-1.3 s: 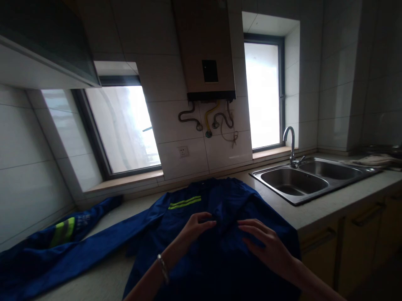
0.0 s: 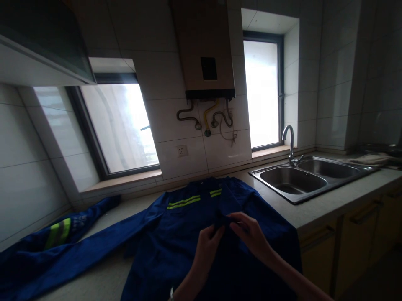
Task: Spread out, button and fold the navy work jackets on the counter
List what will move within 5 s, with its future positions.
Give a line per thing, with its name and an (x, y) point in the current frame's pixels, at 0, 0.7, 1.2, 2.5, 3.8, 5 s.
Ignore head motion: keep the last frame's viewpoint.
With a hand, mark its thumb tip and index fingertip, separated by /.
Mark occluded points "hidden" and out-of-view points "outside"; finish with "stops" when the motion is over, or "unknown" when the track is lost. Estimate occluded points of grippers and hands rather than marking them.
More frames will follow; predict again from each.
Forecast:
navy work jacket with short reflective chest stripes: (210, 234) (214, 234) (215, 234) (212, 223) stops
left hand: (228, 226)/(227, 234) (172, 214)/(179, 216) (166, 222)/(169, 221) (183, 230)/(183, 220) (188, 195)/(188, 198) unknown

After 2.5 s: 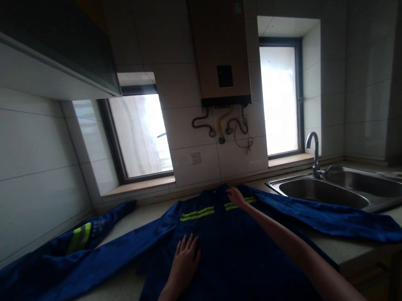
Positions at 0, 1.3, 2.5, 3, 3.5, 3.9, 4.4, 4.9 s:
left hand: (199, 250)/(198, 237) (204, 208)/(204, 211) unknown
right hand: (230, 195)/(227, 194) (238, 200)/(237, 200) (237, 188)/(235, 183) (220, 211)/(218, 207) unknown

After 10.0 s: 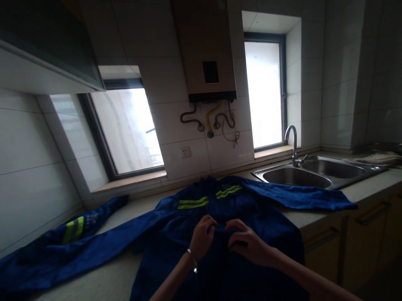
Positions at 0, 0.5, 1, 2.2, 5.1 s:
navy work jacket with short reflective chest stripes: (217, 234) (215, 233) (215, 232) (208, 221) (175, 226)
left hand: (213, 226)/(220, 227) (221, 244)/(220, 247) (224, 254)/(223, 263) (188, 219)/(193, 224) (162, 260)/(169, 238)
right hand: (232, 248)/(230, 250) (237, 201)/(233, 199) (225, 262)/(225, 247) (207, 190)/(211, 187) (221, 197)/(220, 195)

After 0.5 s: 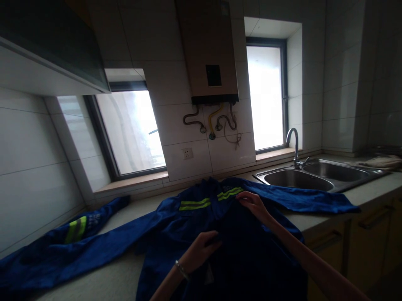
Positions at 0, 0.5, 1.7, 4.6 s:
navy work jacket with short reflective chest stripes: (219, 234) (218, 234) (210, 223) (177, 227)
left hand: (224, 246)/(223, 249) (227, 255)/(227, 265) (191, 220)/(196, 226) (165, 261)/(172, 239)
right hand: (240, 203)/(236, 200) (228, 264)/(228, 249) (209, 192)/(213, 188) (223, 199)/(221, 197)

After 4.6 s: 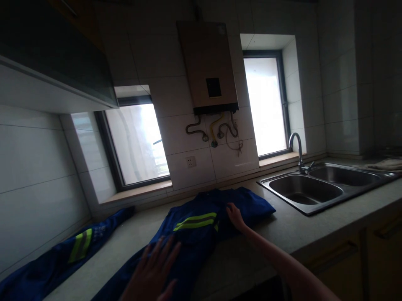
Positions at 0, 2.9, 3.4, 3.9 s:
navy work jacket with short reflective chest stripes: (182, 238) (80, 258) stops
navy work jacket with long reflective stripes and chest logo: (248, 209) (210, 219) (219, 245) (224, 250)
right hand: (227, 208)/(226, 206) (240, 186)/(239, 186) (293, 232)/(290, 235) (288, 239)/(279, 241)

